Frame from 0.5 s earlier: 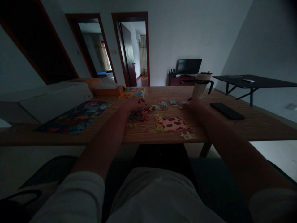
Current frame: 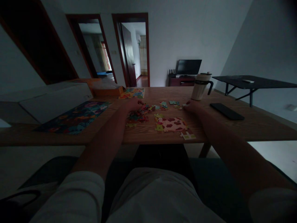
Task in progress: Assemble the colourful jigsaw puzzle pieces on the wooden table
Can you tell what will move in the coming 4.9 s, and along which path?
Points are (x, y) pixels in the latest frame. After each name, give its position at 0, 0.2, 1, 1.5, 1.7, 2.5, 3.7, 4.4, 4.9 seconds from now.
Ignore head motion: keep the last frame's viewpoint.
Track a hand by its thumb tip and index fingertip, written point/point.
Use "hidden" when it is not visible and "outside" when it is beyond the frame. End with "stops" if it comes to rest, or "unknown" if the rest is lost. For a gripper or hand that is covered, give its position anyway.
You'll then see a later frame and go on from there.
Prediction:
yellow-green jigsaw piece: (178, 107) (180, 107) (175, 111) (176, 111) (176, 111) (175, 114) stops
left hand: (144, 107)/(143, 107) (144, 107)/(143, 107) (146, 108)/(144, 107) (146, 108)/(145, 108) (147, 108)/(145, 107) (147, 109)/(147, 106) (161, 119)/(161, 116) (151, 112)/(152, 109) (151, 112)/(151, 108)
right hand: (183, 107)/(186, 105) (181, 107)/(182, 107) (180, 113)/(174, 110) (179, 114)/(174, 109) (179, 114)/(173, 109) (176, 111)/(172, 112) (184, 107)/(181, 105) (182, 107)/(183, 104) (182, 109)/(181, 106)

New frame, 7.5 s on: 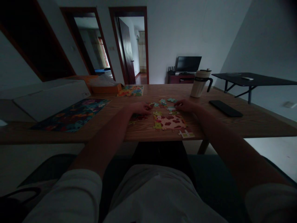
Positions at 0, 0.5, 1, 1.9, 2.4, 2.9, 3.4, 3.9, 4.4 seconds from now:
green jigsaw piece with blue back: (171, 100) (171, 100) (171, 100) (173, 101) (174, 101) (175, 99) (172, 101) (172, 106) (171, 109)
left hand: (151, 114)/(152, 110) (147, 110)/(150, 109) (144, 109)/(146, 102) (153, 117)/(154, 112) (155, 118)/(156, 113) stops
right hand: (176, 108)/(174, 108) (173, 105)/(171, 103) (172, 105)/(171, 103) (176, 105)/(174, 105) (178, 104)/(178, 100) (176, 102)/(175, 96) (173, 104)/(171, 96) (176, 106)/(173, 105) (174, 108)/(172, 108)

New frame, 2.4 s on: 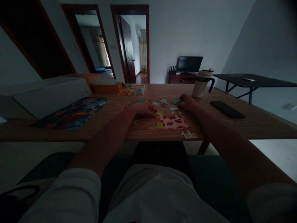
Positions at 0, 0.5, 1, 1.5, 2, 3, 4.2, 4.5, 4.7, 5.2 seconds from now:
green jigsaw piece with blue back: (175, 101) (176, 99) (173, 101) (173, 106) (171, 109) (163, 103) (169, 112) hidden hidden hidden
left hand: (156, 117)/(157, 113) (157, 117)/(157, 113) (156, 117)/(157, 113) (156, 116)/(157, 112) (156, 116)/(157, 112) (161, 108)/(162, 102) (170, 114)/(170, 115) (171, 117)/(171, 116) (172, 119)/(174, 118) (172, 120)/(176, 117)
right hand: (179, 104)/(179, 100) (177, 102)/(176, 96) (174, 104)/(172, 96) (176, 106)/(174, 105) (175, 108)/(173, 108) (170, 111)/(169, 107) (176, 106)/(175, 104) stops

